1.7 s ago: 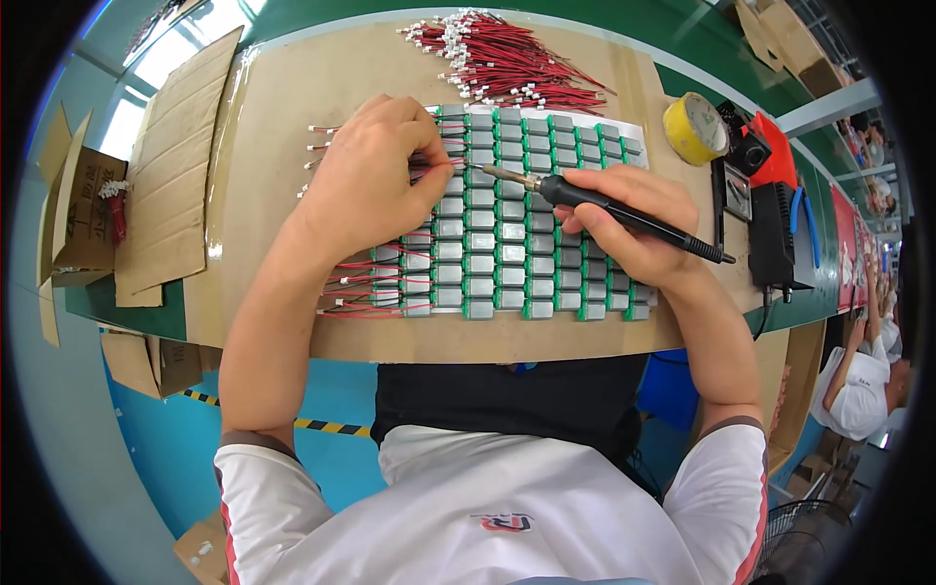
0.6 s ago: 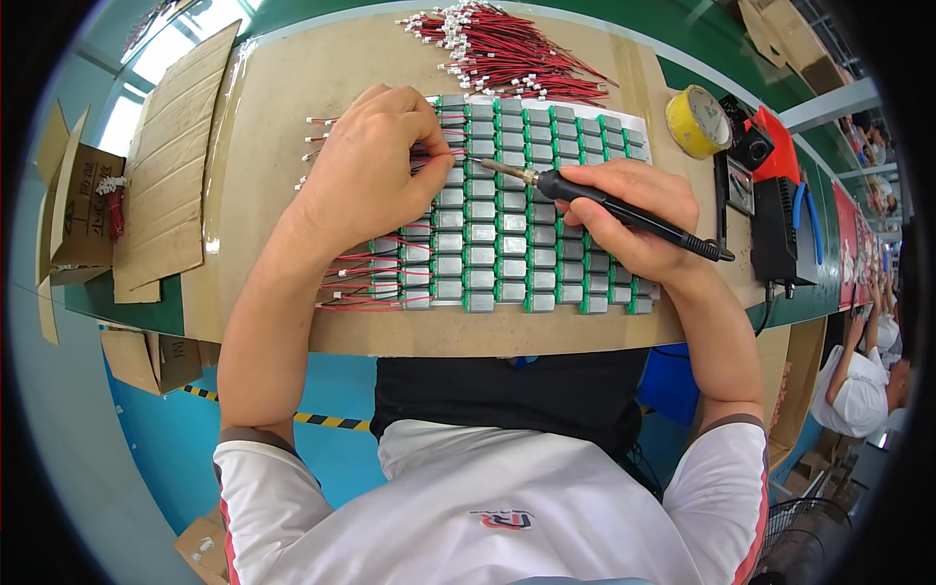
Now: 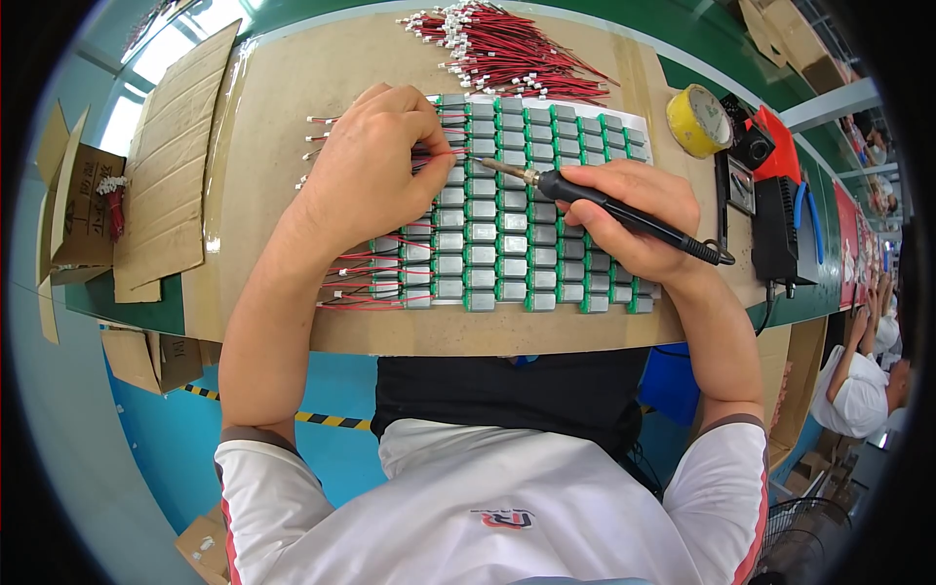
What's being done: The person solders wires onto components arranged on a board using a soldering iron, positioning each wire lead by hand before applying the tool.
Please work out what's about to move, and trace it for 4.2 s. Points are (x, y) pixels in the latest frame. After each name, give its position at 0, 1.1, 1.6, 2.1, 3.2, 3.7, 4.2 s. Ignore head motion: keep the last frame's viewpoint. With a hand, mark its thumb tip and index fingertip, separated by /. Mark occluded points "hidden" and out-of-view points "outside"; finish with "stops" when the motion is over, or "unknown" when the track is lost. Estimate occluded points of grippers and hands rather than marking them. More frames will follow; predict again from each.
black soldering iron: (603, 202) (612, 196) (623, 185) (608, 204) (594, 216) stops
right hand: (576, 209)/(567, 170) (598, 199)/(579, 165) (604, 193)/(592, 154) (590, 214)/(582, 171) (581, 230)/(569, 186) unknown

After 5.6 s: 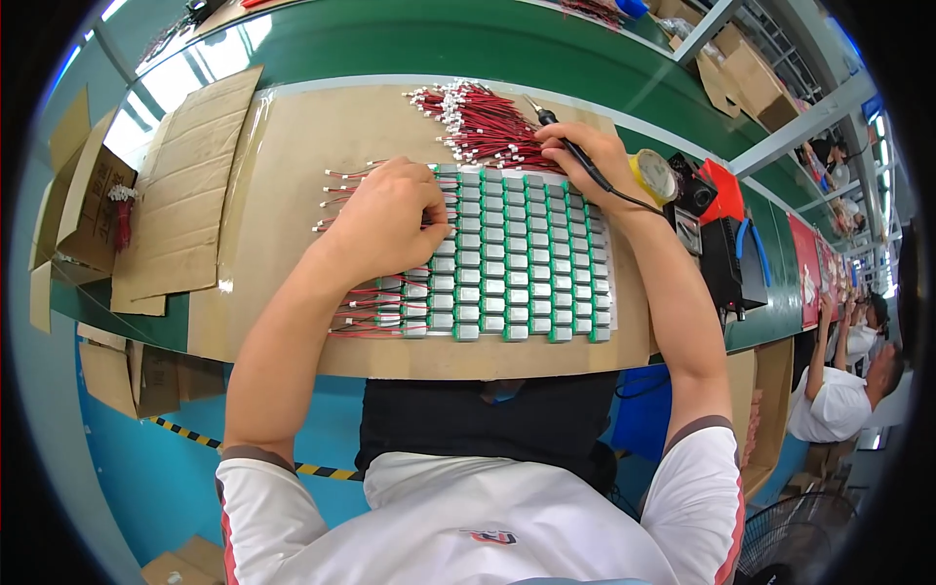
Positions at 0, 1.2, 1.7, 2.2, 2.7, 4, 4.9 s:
black soldering iron: (569, 145) (588, 147) (545, 163) (543, 153) (543, 145) (523, 206) (562, 263)
red and black wire with white connector: hidden (547, 140) (485, 163) (479, 181) (471, 161) (463, 222) (421, 229)
left hand: (441, 229)/(430, 222) (436, 227)/(430, 221) (464, 187)/(469, 152) (456, 174)/(456, 165) (438, 160)/(436, 162) (462, 234)/(456, 229) (429, 233)/(423, 231)
right hand: (551, 150)/(542, 134) (559, 156)/(559, 127) (518, 174)/(513, 147) (507, 184)/(505, 138) (517, 162)/(510, 129) (488, 234)/(483, 201) (547, 275)/(543, 243)

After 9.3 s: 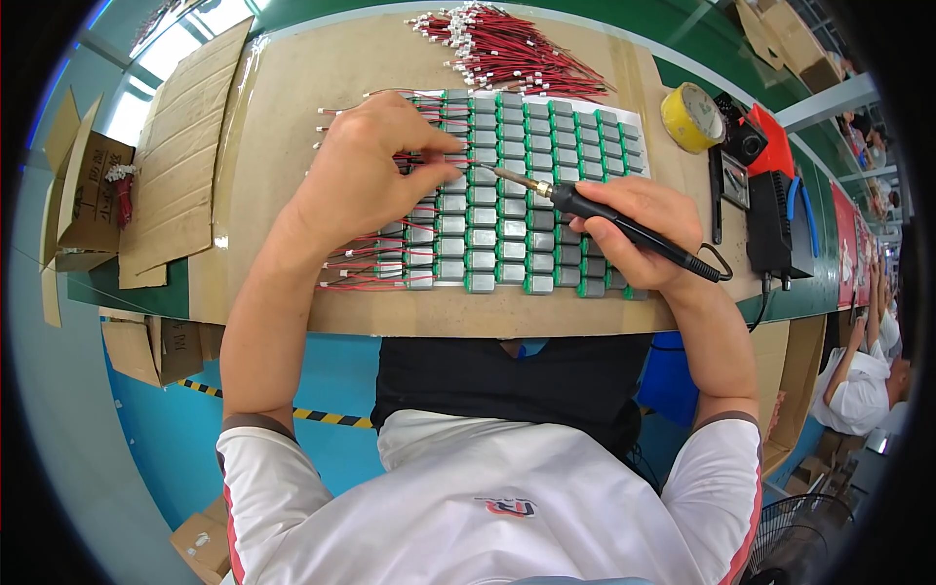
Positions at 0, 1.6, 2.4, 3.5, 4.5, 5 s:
black soldering iron: (601, 214) (589, 224) (591, 225) (559, 59) (541, 185) (559, 170)
red and black wire with white connector: hidden hidden hidden (517, 62) (467, 190) (473, 189)
right hand: (585, 225)/(582, 186) (574, 233)/(568, 196) (576, 235)/(570, 198) (538, 65)/(524, 47) (516, 201)/(497, 172) (515, 198)/(508, 156)

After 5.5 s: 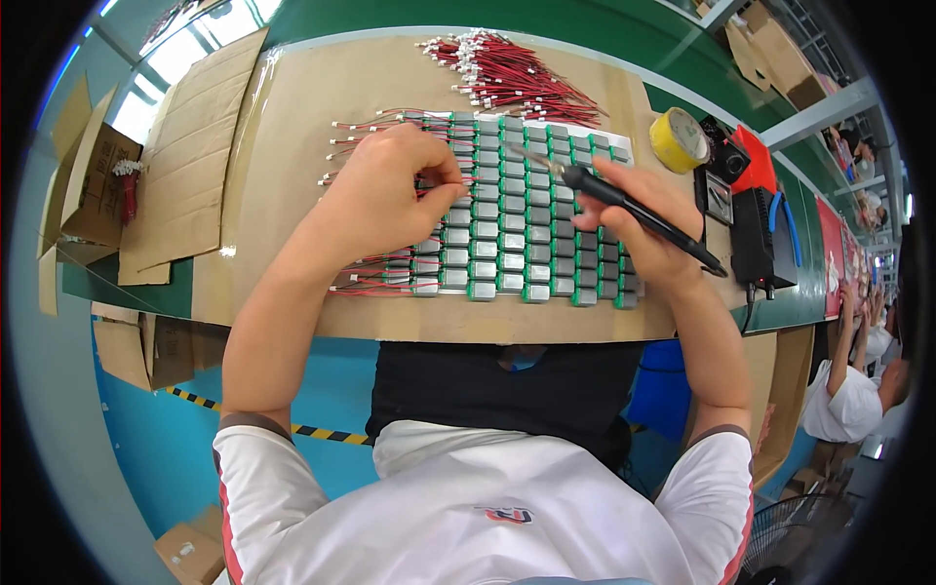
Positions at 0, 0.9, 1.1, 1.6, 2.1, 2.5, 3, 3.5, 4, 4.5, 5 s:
black soldering iron: (614, 197) (588, 236) (588, 237) (587, 239) (591, 235) (614, 203) (518, 177) (517, 174) (605, 212) (589, 258) (582, 262)
red and black wire with white connector: (436, 183) (434, 197) (434, 199) (434, 199) (434, 199) (442, 197) (460, 184) (459, 189) (443, 197) (436, 203) (435, 208)
right hand: (595, 211)/(592, 159) (574, 248)/(566, 212) (574, 248)/(566, 212) (572, 251)/(564, 214) (575, 247)/(571, 211) (590, 207)/(572, 179) (495, 202)/(476, 167) (495, 203)/(477, 172) (579, 238)/(582, 176) (576, 269)/(569, 230) (571, 273)/(563, 233)

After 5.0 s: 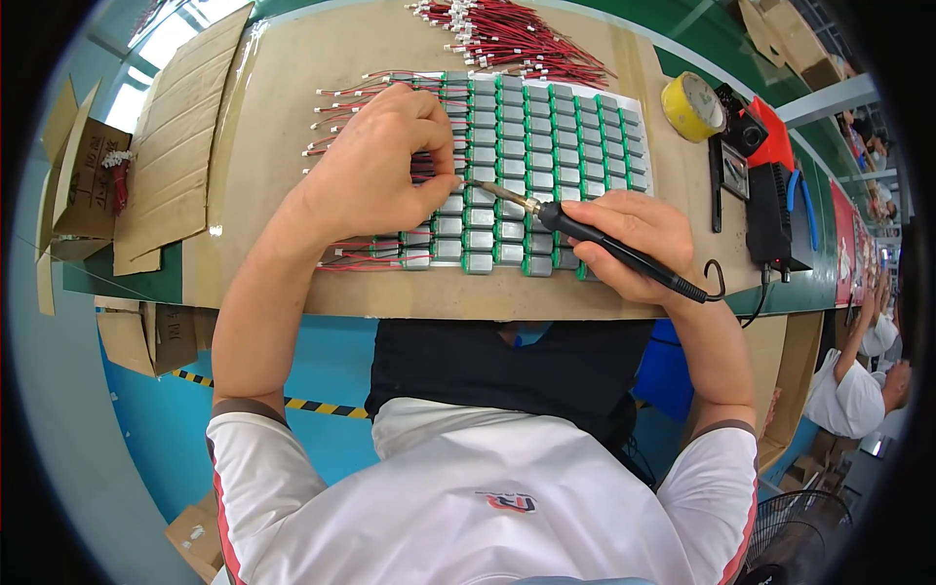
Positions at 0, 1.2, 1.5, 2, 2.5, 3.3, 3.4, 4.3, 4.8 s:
black soldering iron: (588, 234) (583, 238) (591, 233) (630, 61) (563, 46) (619, 26) (620, 28) (556, 163) (616, 207)
red and black wire with white connector: hidden hidden hidden hidden (524, 47) (556, 30) (557, 32) (477, 171) (434, 182)
left hand: (442, 178)/(430, 171) (443, 180)/(429, 172) (444, 176)/(430, 170) (443, 181)/(434, 175) (446, 180)/(435, 176) (446, 181)/(435, 175) (446, 179)/(436, 174) (470, 189)/(471, 159) (445, 194)/(440, 188)
right hand: (575, 245)/(567, 202) (570, 248)/(562, 208) (578, 246)/(570, 201) (600, 55)/(586, 35) (539, 49)/(526, 30) (571, 29)/(575, 2) (574, 34)/(577, 7) (519, 182)/(512, 151) (579, 226)/(581, 161)

